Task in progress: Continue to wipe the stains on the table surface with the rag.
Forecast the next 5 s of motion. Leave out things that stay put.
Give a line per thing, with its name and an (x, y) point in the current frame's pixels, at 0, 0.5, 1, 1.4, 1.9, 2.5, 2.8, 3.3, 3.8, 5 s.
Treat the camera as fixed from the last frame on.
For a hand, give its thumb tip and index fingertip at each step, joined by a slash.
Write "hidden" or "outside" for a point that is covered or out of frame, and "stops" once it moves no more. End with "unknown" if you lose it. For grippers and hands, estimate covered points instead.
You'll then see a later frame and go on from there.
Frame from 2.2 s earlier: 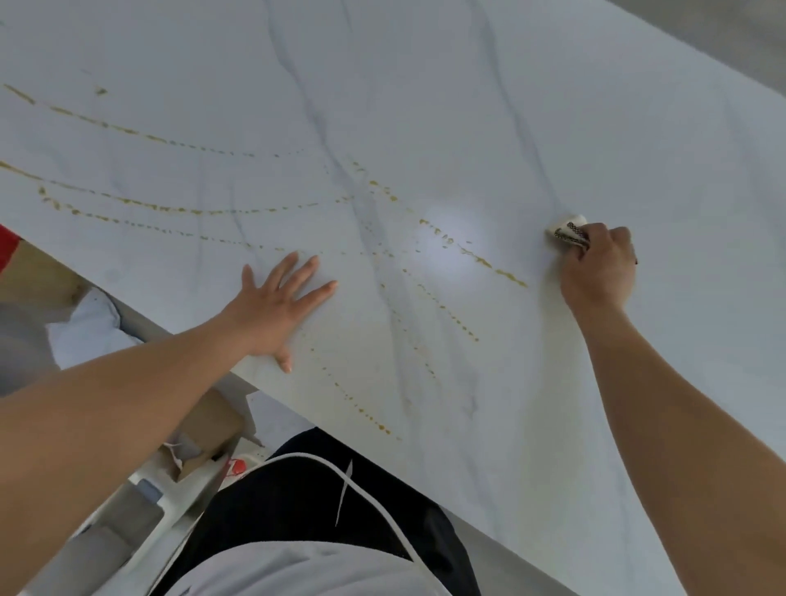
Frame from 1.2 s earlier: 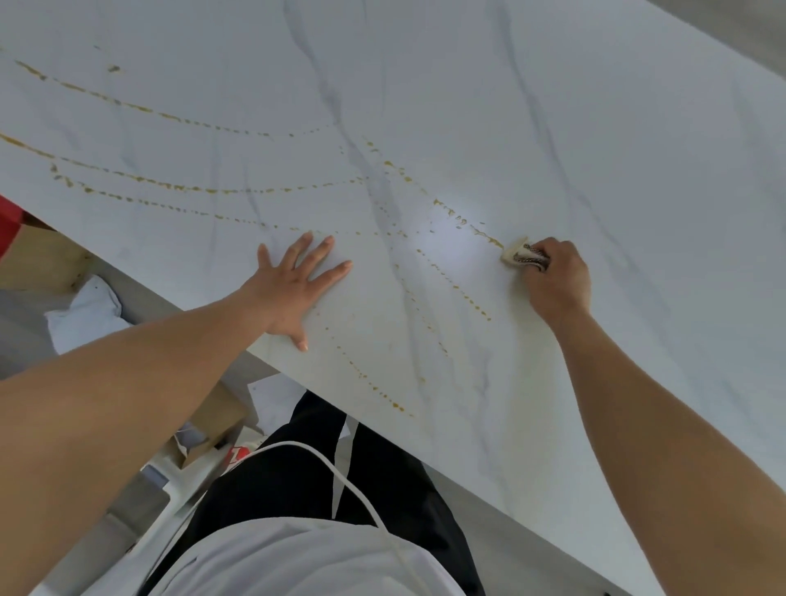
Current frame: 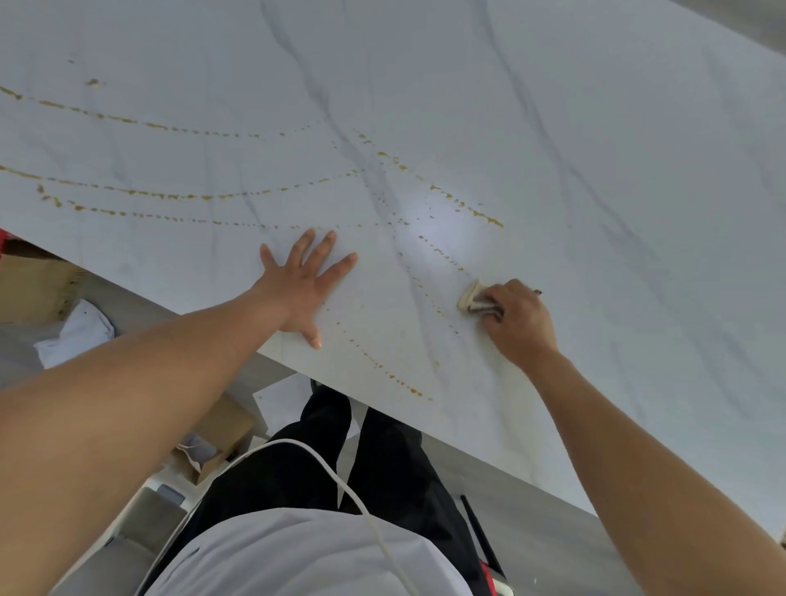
folded beige rag with dark trim: (479, 300) (457, 335) (441, 363) (429, 374) (428, 363) (423, 369) (395, 421) (461, 364) (520, 240) (479, 209)
left hand: (320, 350)/(349, 249) (320, 351)/(347, 250) (321, 351)/(348, 251) (320, 353)/(347, 251) (320, 353)/(347, 253) (319, 353)/(347, 254) (317, 355)/(347, 255) (265, 325)/(266, 223) (256, 314)/(255, 206) (253, 308)/(285, 224)
right hand: (496, 317)/(486, 304) (474, 353)/(470, 344) (454, 374)/(450, 365) (442, 387)/(440, 378) (437, 380)/(436, 371) (432, 386)/(432, 374) (406, 436)/(401, 429) (457, 357)/(467, 357) (518, 226)/(537, 234) (496, 221)/(493, 213)

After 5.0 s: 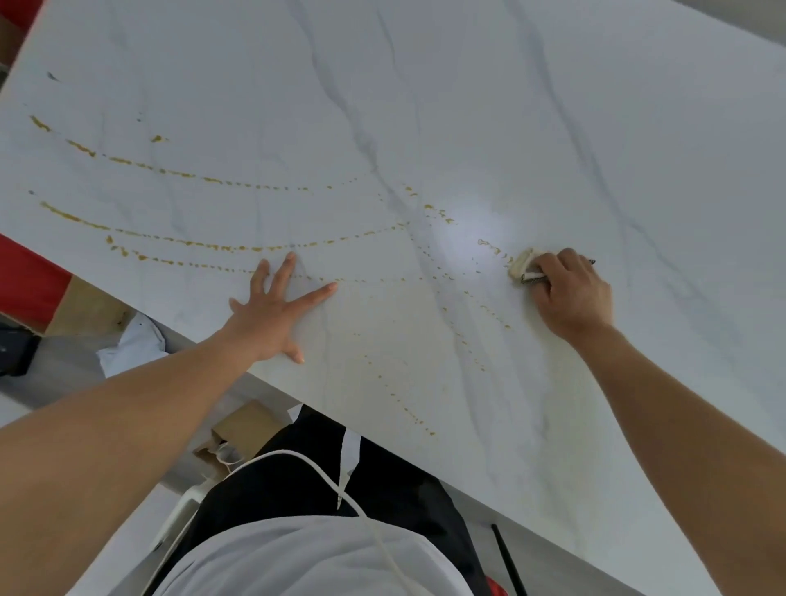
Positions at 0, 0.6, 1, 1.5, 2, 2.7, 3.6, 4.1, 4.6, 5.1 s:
folded beige rag with dark trim: (529, 267) (523, 279) (519, 287) (489, 326) (498, 311) (459, 364) (459, 364) (433, 380) (449, 358) (407, 431)
left hand: (297, 361)/(330, 281) (296, 362)/(329, 281) (297, 362)/(329, 281) (295, 363)/(328, 282) (297, 365)/(327, 284) (296, 366)/(326, 287) (298, 368)/(327, 288) (303, 366)/(308, 284) (295, 374)/(272, 315) (299, 387)/(271, 316)
right hand: (547, 282)/(544, 272) (533, 303)/(531, 292) (528, 311)/(530, 297) (505, 345)/(502, 333) (510, 329)/(509, 316) (472, 380)/(470, 368) (464, 386)/(468, 370) (441, 402)/(443, 389) (457, 379)/(459, 363) (413, 449)/(417, 435)

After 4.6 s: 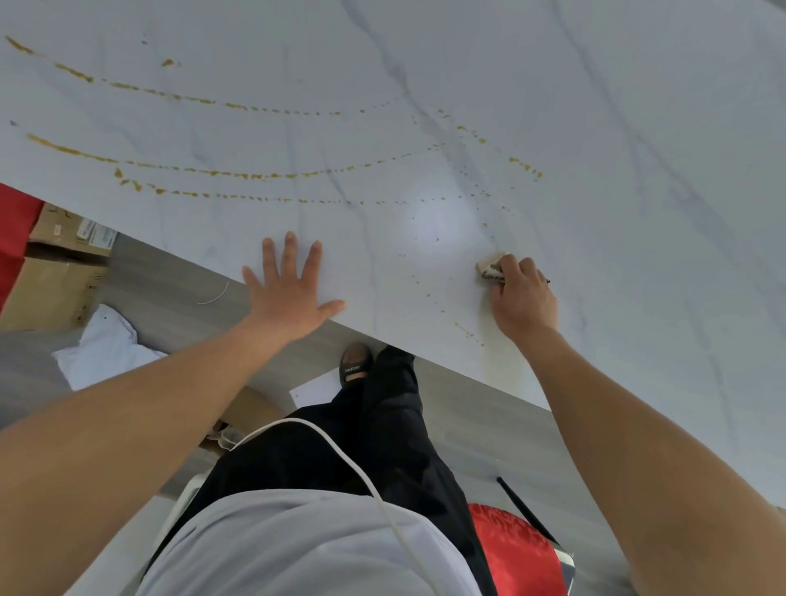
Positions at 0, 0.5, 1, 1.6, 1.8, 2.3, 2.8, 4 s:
folded beige rag with dark trim: (494, 269) (460, 343) (507, 348) (597, 208) (573, 144) (501, 193) (487, 202) (455, 238)
left hand: (344, 299)/(313, 242) (350, 311)/(312, 243) (341, 310)/(309, 241) (343, 284)/(276, 222) stops
right hand: (505, 286)/(504, 273) (469, 358)/(470, 347) (513, 334)/(511, 330) (606, 204)/(611, 196) (577, 131)/(581, 141) (518, 202)/(515, 196) (507, 217)/(503, 208) (473, 247)/(467, 242)

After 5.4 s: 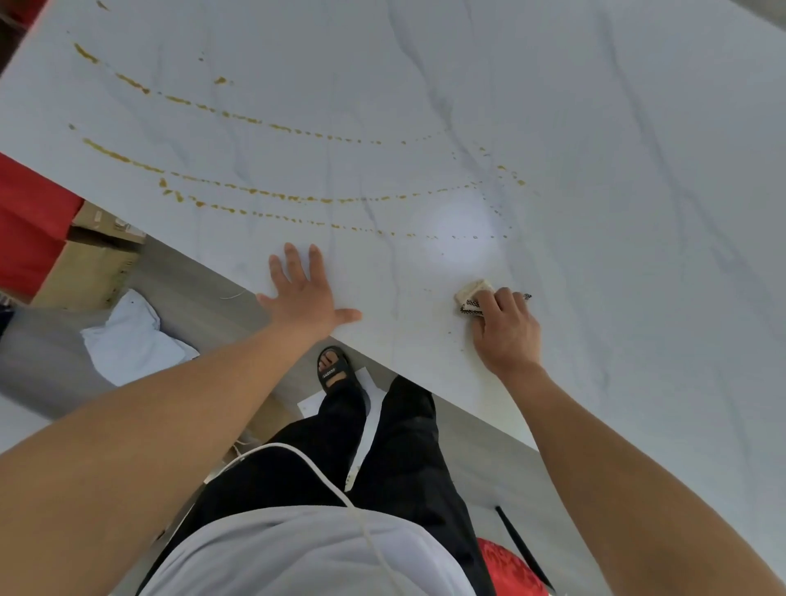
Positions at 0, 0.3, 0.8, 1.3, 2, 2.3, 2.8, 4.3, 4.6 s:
folded beige rag with dark trim: (475, 297) (458, 320) (411, 369) (519, 258) (544, 144) (497, 192) (495, 198) (432, 265) (420, 260)
right hand: (490, 320)/(487, 308) (473, 341)/(469, 332) (426, 384)/(417, 379) (522, 252)/(527, 243) (553, 156)/(554, 147) (513, 202)/(510, 194) (507, 214)/(505, 204) (443, 285)/(440, 275) (434, 271)/(433, 262)

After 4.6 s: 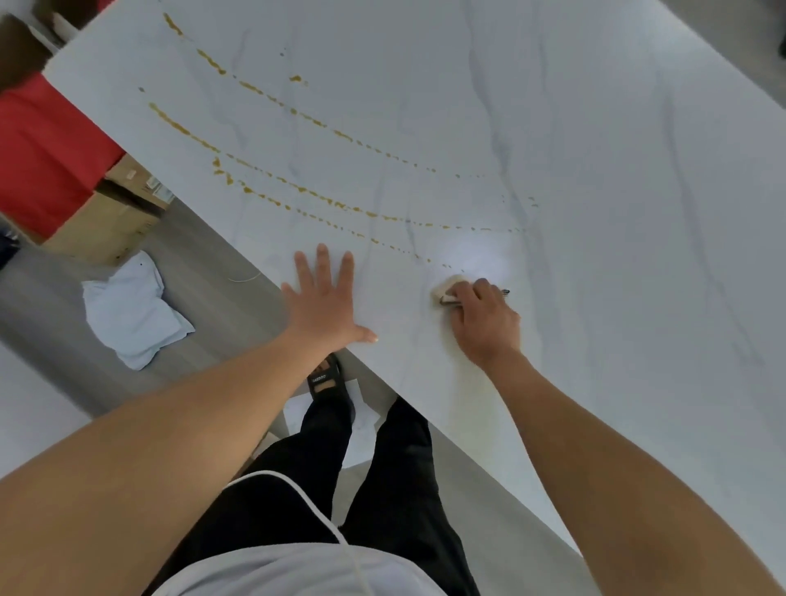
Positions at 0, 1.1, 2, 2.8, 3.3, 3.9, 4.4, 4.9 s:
folded beige rag with dark trim: (451, 292) (418, 304) (558, 164) (509, 201) (468, 232) (436, 250) (457, 232) (415, 280)
left hand: (377, 335)/(343, 251) (285, 269)/(255, 176) (323, 272)/(338, 163) (322, 272)/(339, 167) stops
right hand: (463, 306)/(462, 297) (424, 302)/(422, 296) (559, 183)/(559, 176) (520, 217)/(520, 212) (482, 244)/(476, 241) (452, 263)/(445, 259) (470, 249)/(463, 241) (428, 297)/(422, 289)

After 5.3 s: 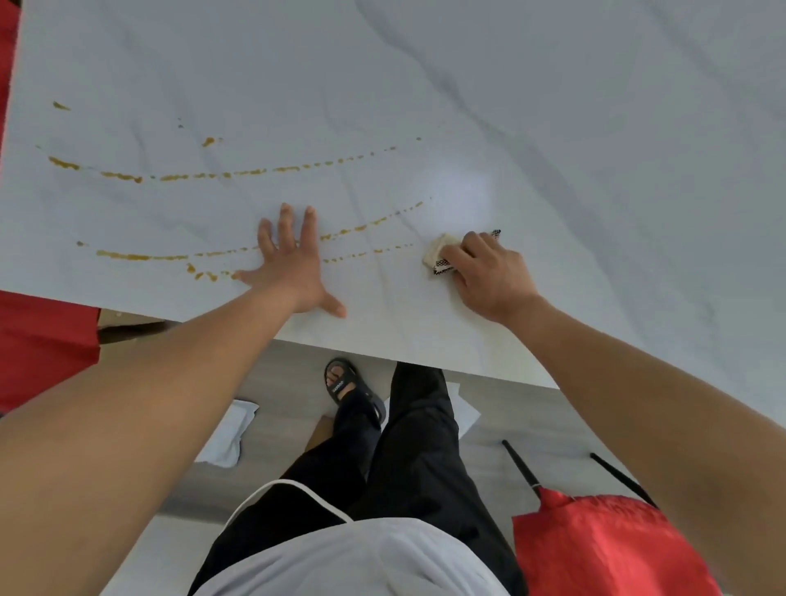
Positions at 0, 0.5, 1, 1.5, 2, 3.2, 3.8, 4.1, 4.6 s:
folded beige rag with dark trim: (443, 254) (434, 307) (464, 347) (466, 251) (485, 36) (417, 128) (398, 212) (404, 201) (387, 240)
left hand: (349, 319)/(307, 208) (348, 323)/(307, 211) (336, 320)/(292, 204) (219, 317)/(163, 210) (239, 298)/(179, 201) (240, 298)/(176, 197) (240, 301)/(178, 200) stops
right hand: (463, 265)/(455, 257) (459, 319)/(447, 312) (463, 341)/(455, 340) (467, 250)/(466, 235) (499, 47)/(487, 45) (435, 140)/(429, 133) (422, 222)/(413, 214) (425, 220)/(417, 207) (413, 254)/(401, 242)

